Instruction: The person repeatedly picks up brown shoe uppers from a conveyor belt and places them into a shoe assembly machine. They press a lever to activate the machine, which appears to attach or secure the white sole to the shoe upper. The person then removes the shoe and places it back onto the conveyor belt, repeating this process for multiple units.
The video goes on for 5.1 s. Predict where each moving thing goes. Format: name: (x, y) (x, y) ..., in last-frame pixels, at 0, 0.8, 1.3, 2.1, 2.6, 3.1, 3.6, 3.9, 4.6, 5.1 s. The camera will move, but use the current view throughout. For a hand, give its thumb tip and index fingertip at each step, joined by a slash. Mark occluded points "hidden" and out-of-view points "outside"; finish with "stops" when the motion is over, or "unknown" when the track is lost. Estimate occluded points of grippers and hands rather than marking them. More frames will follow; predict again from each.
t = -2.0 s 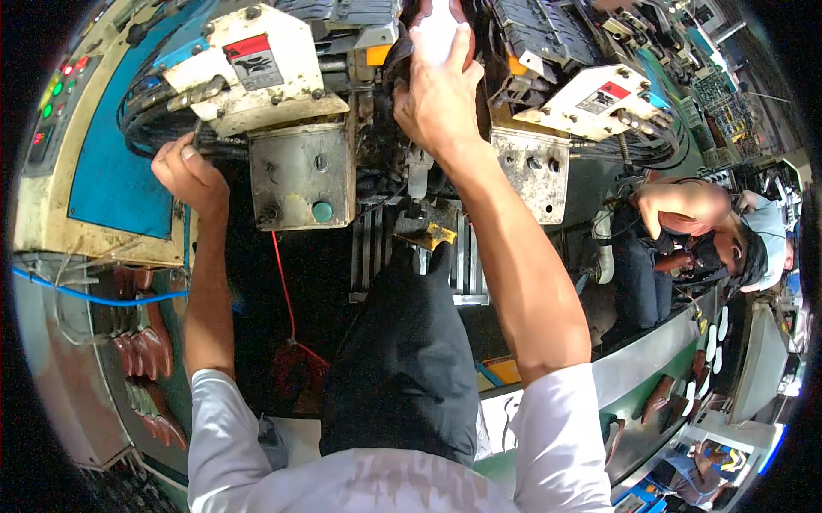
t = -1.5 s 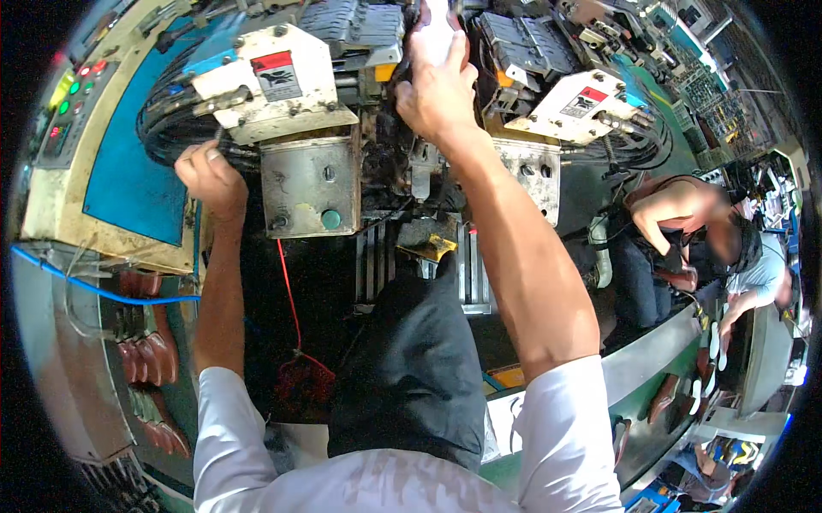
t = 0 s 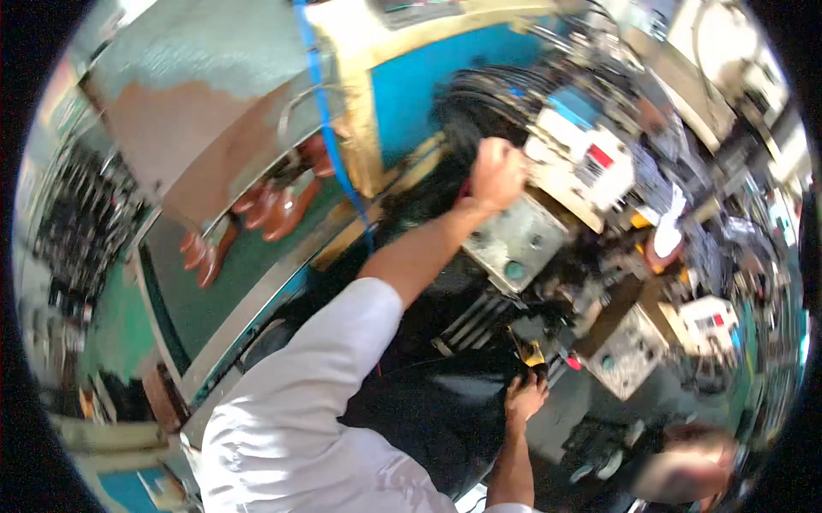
brown leather shoe with white insole: (665, 239) (665, 239) (665, 239) (665, 239) (635, 274) (606, 303) (292, 288) (231, 261) (219, 249) (219, 249)
left hand: (516, 165)/(510, 158) (496, 153)/(497, 145) (506, 159)/(503, 152) (486, 192)/(487, 198) (621, 242)/(619, 254) (577, 291)/(591, 258) (300, 295)/(288, 259) (239, 295)/(240, 266) (248, 264)/(253, 257) (497, 457)/(506, 459)
right hand: (518, 380)/(533, 370) (511, 372)/(522, 370) (516, 375)/(528, 371) (517, 373)/(529, 371) (517, 376)/(528, 375) (521, 377)/(535, 372) (532, 379)/(545, 371) (534, 377)/(543, 368) (524, 388)/(538, 378) (490, 511)/(500, 512)

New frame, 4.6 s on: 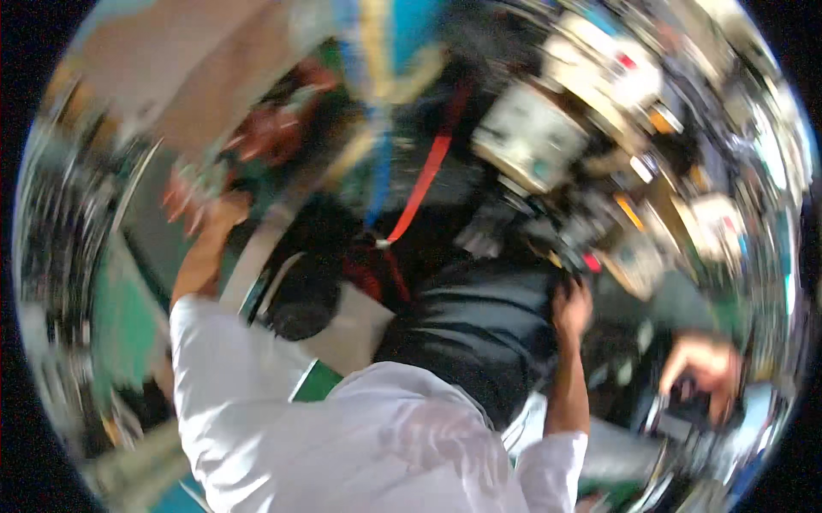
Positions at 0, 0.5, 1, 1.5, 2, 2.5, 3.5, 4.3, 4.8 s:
brown leather shoe with white insole: (550, 511) (550, 511) (528, 510) (513, 498) (597, 393) (580, 344) (565, 367) (561, 364) (591, 366)
left hand: (246, 206)/(250, 198) (554, 360)/(561, 361) (538, 383)/(540, 383) (549, 393)/(552, 392) (621, 358)/(624, 348) (573, 294)/(590, 287) (578, 324)/(590, 312) (569, 306)/(578, 298) (554, 396)/(603, 337)
right hand: (561, 288)/(572, 277) (537, 424)/(547, 424) outside (505, 489)/(510, 498) (567, 392)/(585, 387) (541, 354)/(568, 335) (570, 340)/(572, 328) (536, 369)/(539, 347) (533, 345)/(594, 345)

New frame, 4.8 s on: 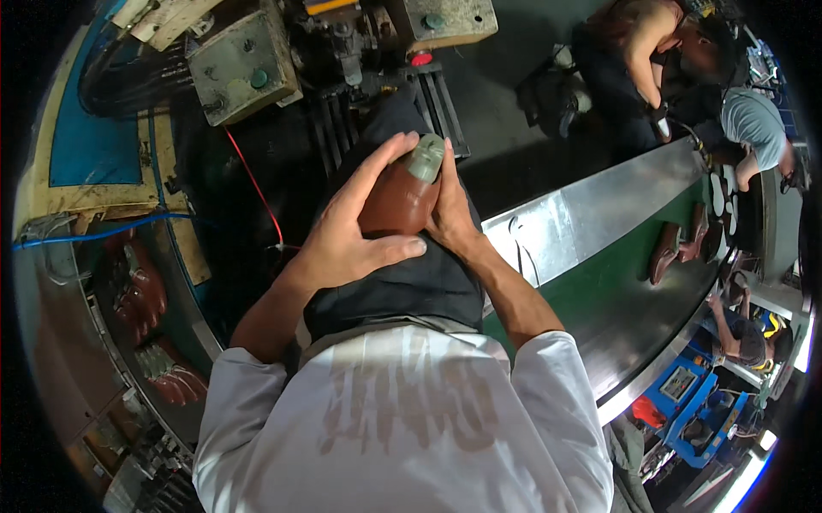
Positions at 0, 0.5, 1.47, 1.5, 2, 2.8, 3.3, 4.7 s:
brown leather shoe with white insole: (405, 192) (420, 204) (423, 153) (423, 153) (407, 134) outside outside outside
left hand: (421, 257)/(405, 138) (424, 249)/(446, 196) (407, 102)/(404, 93) (403, 104)/(401, 96) (356, 97)/(363, 96) (153, 60)/(152, 41) (150, 60)/(149, 47) (149, 63)/(150, 52)
right hand: (401, 202)/(451, 138) (448, 164)/(414, 169) (426, 227)/(419, 178) (424, 227)/(416, 182) (421, 210)/(411, 170) (310, 2)/outside outside (376, 137)/(379, 115)

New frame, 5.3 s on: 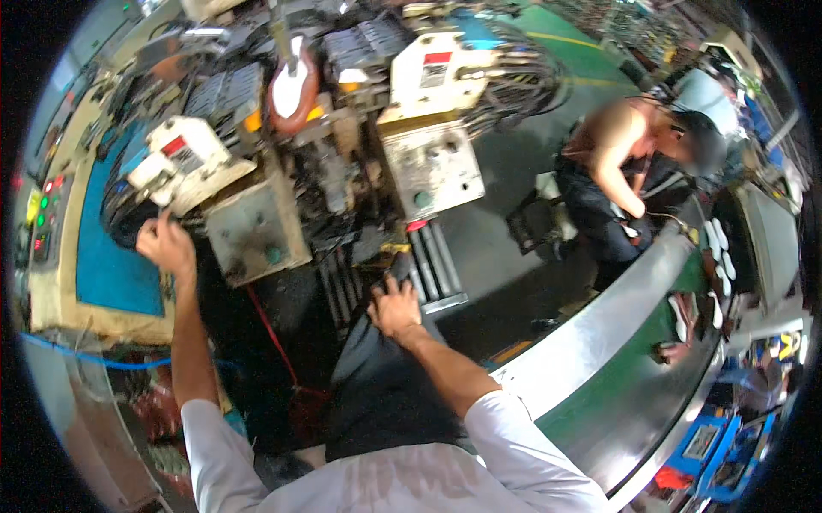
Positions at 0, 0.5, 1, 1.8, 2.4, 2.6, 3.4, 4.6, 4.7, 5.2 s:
brown leather shoe with white insole: (292, 90) (292, 90) (292, 90) (292, 90) (292, 90) (292, 90) (305, 169) (196, 460) (197, 460) hidden
left hand: (168, 221)/(166, 207) (171, 220)/(168, 206) (172, 220)/(169, 211) (173, 220)/(169, 210) (172, 225)/(166, 212) (183, 228)/(182, 214) (291, 152)/(306, 140) (231, 468)/(209, 449) (227, 466)/(206, 448) (198, 435)/(193, 423)
right hand: (372, 306)/(378, 290) (375, 303)/(380, 286) (378, 303)/(384, 286) (381, 303)/(385, 286) (378, 310)/(385, 283) (377, 310)/(384, 283) (382, 308)/(389, 282) (402, 296)/(401, 268) (408, 293)/(406, 267) (390, 314)/(391, 287)

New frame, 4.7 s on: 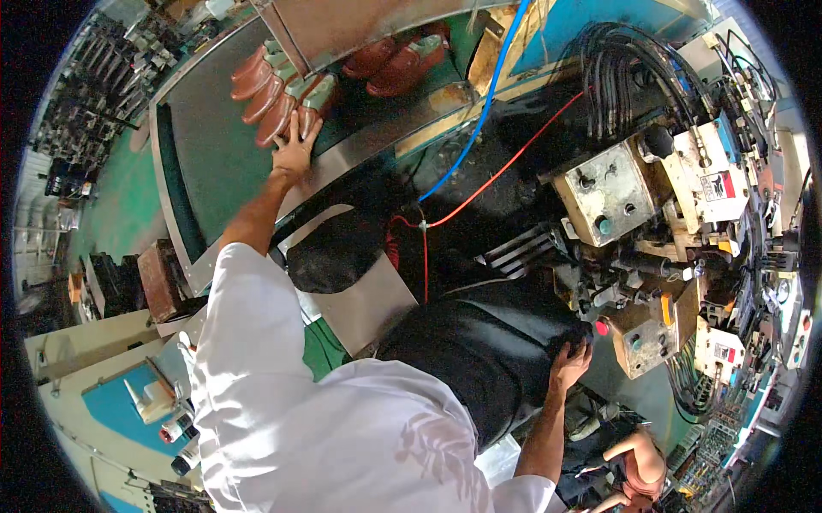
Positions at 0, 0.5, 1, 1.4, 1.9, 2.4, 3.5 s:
left hand: (300, 148)/(320, 118) (335, 106)/(350, 99) (548, 378)/(552, 381) (507, 414)/(507, 415) (510, 406)/(510, 408) (512, 405)/(512, 408) (517, 403)/(519, 401)
right hand: (566, 342)/(585, 336) (555, 335)/(575, 330) (519, 421)/(530, 422) (380, 463)/(382, 470) (393, 450)/(394, 454) (395, 443)/(396, 446) (363, 425)/(359, 427)

